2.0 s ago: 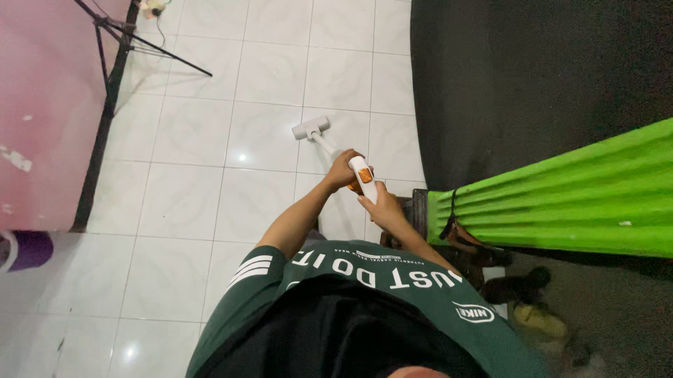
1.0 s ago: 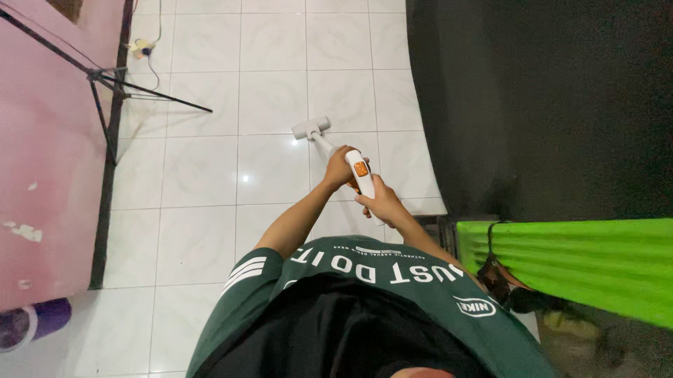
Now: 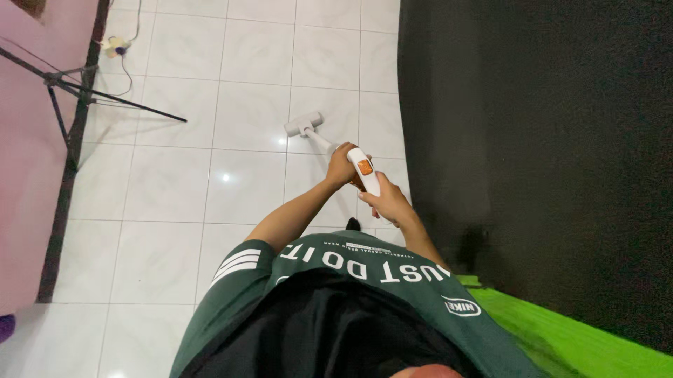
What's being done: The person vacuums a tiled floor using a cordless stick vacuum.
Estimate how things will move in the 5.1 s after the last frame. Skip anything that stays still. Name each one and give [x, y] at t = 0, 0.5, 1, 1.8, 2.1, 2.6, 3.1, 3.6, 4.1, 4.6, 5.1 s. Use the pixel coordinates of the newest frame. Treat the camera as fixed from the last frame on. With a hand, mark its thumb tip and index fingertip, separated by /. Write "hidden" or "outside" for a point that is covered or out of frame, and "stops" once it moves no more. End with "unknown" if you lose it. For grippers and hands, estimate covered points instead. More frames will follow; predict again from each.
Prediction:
white and orange cordless stick vacuum: [355, 156] [366, 136] [349, 114] [266, 59] [263, 46] [270, 22] [272, 25] [249, 50] [189, 86] [142, 114] [120, 115]
left hand: [369, 159]/[359, 157] [377, 135]/[363, 131] [358, 117]/[347, 112] [280, 60]/[269, 60] [274, 60]/[266, 57] [281, 31]/[271, 31] [281, 41]/[270, 40] [261, 66]/[248, 60] [201, 96]/[186, 90] [161, 119]/[144, 118] [139, 121]/[125, 121]
right hand: [360, 196]/[368, 177] [382, 168]/[381, 150] [369, 144]/[366, 127] [285, 77]/[283, 64] [282, 60]/[280, 51] [298, 29]/[290, 21] [310, 14]/[293, 14] [289, 37]/[271, 36] [225, 68]/[209, 68] [175, 96]/[158, 96] [151, 92]/[133, 96]

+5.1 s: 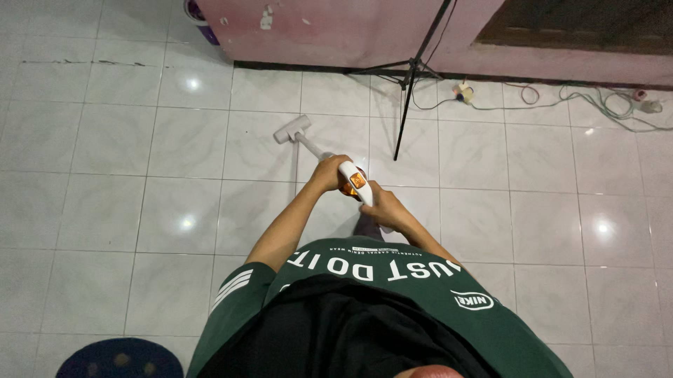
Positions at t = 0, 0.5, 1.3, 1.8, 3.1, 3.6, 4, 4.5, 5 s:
white and orange cordless stick vacuum: [348, 170] [353, 120] [407, 93] [394, 133] [509, 320] [555, 368] outside [579, 298] [585, 254]
left hand: [350, 178]/[350, 165] [356, 132]/[353, 120] [411, 107]/[404, 97] [404, 137]/[393, 132] [498, 321]/[498, 309] [541, 364]/[555, 361] outside/[573, 377] [566, 302]/[580, 281] [579, 266]/[578, 239]
right hand: [364, 209]/[363, 188] [376, 150]/[373, 133] [426, 123]/[425, 110] [402, 167]/[407, 153] outside/[528, 354] outside outside [570, 332]/[585, 325] [573, 279]/[584, 280]

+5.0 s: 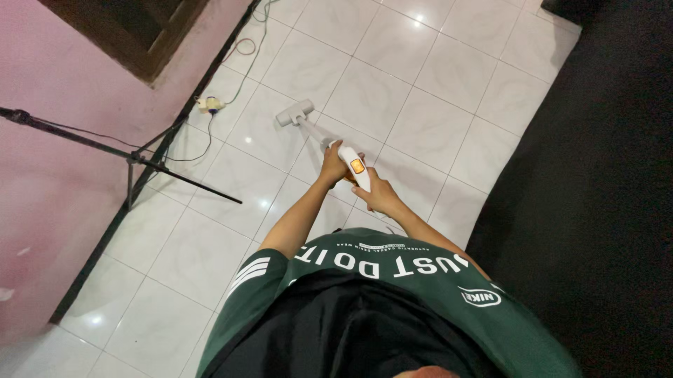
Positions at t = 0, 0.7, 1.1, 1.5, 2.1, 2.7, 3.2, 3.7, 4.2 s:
white and orange cordless stick vacuum: [347, 154] [357, 122] [377, 97] [380, 76] [367, 85] [319, 76] [278, 76] [318, 33] outside
left hand: [360, 158]/[341, 140] [364, 127]/[357, 114] [389, 102]/[369, 104] [390, 78]/[374, 83] [373, 90]/[361, 92] [327, 82]/[316, 86] [289, 74]/[271, 81] [331, 39]/[322, 36] [354, 3]/[345, 1]
right hand: [353, 190]/[363, 173] [363, 156]/[372, 139] [396, 128]/[397, 109] [405, 99]/[401, 85] [407, 100]/[392, 86] [357, 84]/[342, 71] [311, 80]/[297, 70] [344, 43]/[337, 30] [369, 0]/outside

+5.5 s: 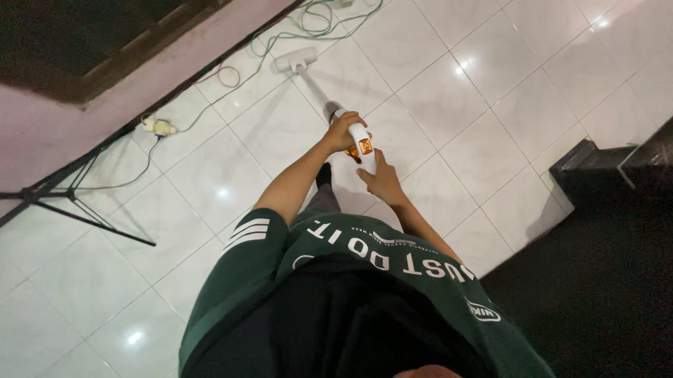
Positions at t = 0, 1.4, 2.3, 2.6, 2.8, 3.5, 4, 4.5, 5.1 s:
white and orange cordless stick vacuum: [355, 131] [431, 74] [429, 100] [394, 121] [400, 142] [373, 218] [367, 237] [485, 210] [577, 206]
left hand: [371, 139]/[364, 130] [436, 86]/[428, 80] [430, 107]/[421, 98] [400, 126]/[388, 112] [403, 148]/[392, 138] [378, 216]/[368, 208] [372, 232]/[356, 218] [477, 212]/[476, 197] [564, 210]/[564, 196]
right hand: [358, 171]/[371, 150] [453, 106]/[453, 90] [468, 127]/[460, 109] [432, 150]/[422, 125] [449, 173]/[436, 153] [418, 247]/[403, 223] [415, 262]/[396, 233] [525, 255]/[518, 224] [604, 250]/[602, 227]

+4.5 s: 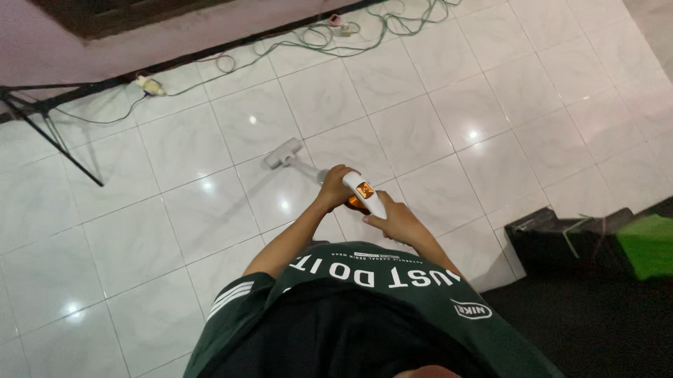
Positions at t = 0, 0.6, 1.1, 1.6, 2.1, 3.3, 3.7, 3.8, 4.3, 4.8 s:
white and orange cordless stick vacuum: [352, 181] [449, 208] [488, 216] [483, 195] [479, 132] [503, 80] [573, 71] [591, 73] [593, 74] [606, 39]
left hand: [355, 191]/[357, 176] [445, 215]/[447, 203] [483, 227]/[484, 217] [488, 204]/[479, 196] [485, 147]/[474, 143] [508, 86]/[500, 88] [575, 79]/[564, 81] [592, 81]/[580, 83] [590, 85]/[582, 83] [603, 51]/[595, 52]
right hand: [365, 220]/[374, 197] [454, 247]/[465, 230] [493, 250]/[498, 241] [481, 221]/[487, 217] [478, 156]/[484, 152] [502, 101]/[494, 105] [577, 92]/[567, 98] [594, 90]/[584, 96] [594, 89]/[586, 94] [616, 48]/[601, 58]

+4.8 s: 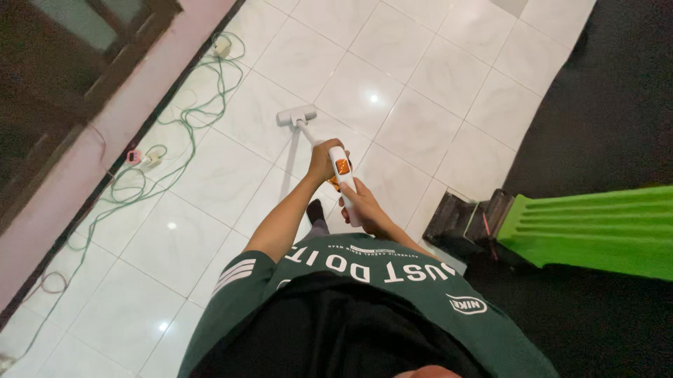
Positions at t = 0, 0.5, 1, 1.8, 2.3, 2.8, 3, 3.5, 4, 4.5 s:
white and orange cordless stick vacuum: [336, 154] [316, 101] [315, 82] [342, 18] [347, 13] [321, 56] [323, 82] [318, 165] [343, 173] [390, 113]
left hand: [348, 151]/[343, 154] [329, 104]/[323, 105] [327, 86]/[323, 91] [351, 16]/[346, 20] [354, 16]/[346, 19] [327, 53]/[321, 57] [329, 79]/[324, 81] [321, 153]/[314, 157] [344, 159]/[336, 165] [391, 105]/[381, 112]
right hand: [341, 184]/[340, 187] [318, 125]/[319, 132] [317, 105]/[318, 112] [358, 33]/[357, 44] [375, 18]/[373, 30] [349, 62]/[348, 71] [353, 90]/[350, 95] [354, 165]/[343, 162] [384, 172]/[368, 165] [433, 115]/[419, 114]

